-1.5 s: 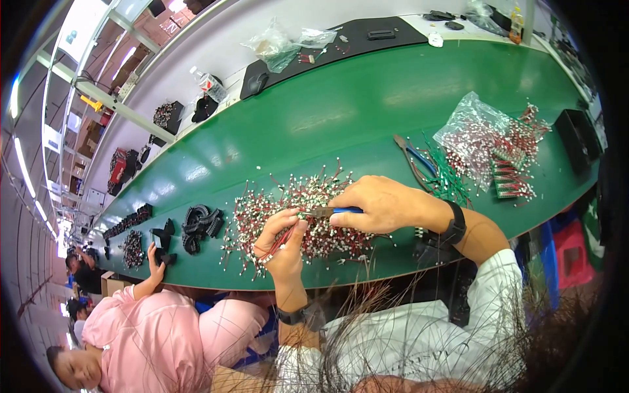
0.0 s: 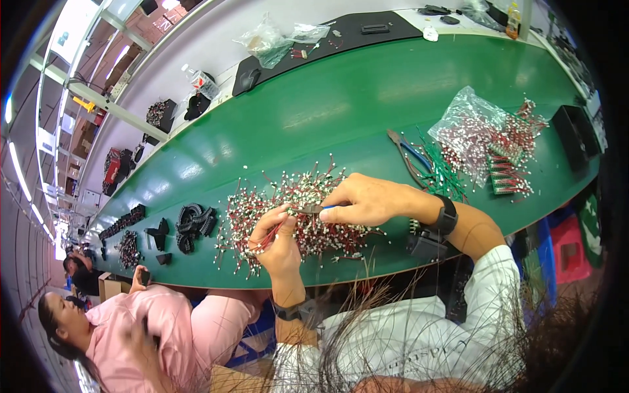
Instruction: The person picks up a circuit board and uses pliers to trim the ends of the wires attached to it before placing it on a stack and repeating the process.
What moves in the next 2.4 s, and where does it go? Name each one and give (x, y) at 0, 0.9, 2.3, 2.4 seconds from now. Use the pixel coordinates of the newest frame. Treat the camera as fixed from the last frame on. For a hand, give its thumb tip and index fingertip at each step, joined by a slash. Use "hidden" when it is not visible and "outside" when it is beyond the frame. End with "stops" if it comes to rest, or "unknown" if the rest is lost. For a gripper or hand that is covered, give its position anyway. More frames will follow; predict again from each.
right hand: (325, 216)/(341, 217) (325, 217)/(329, 209) (322, 217)/(337, 227) (323, 217)/(337, 223)

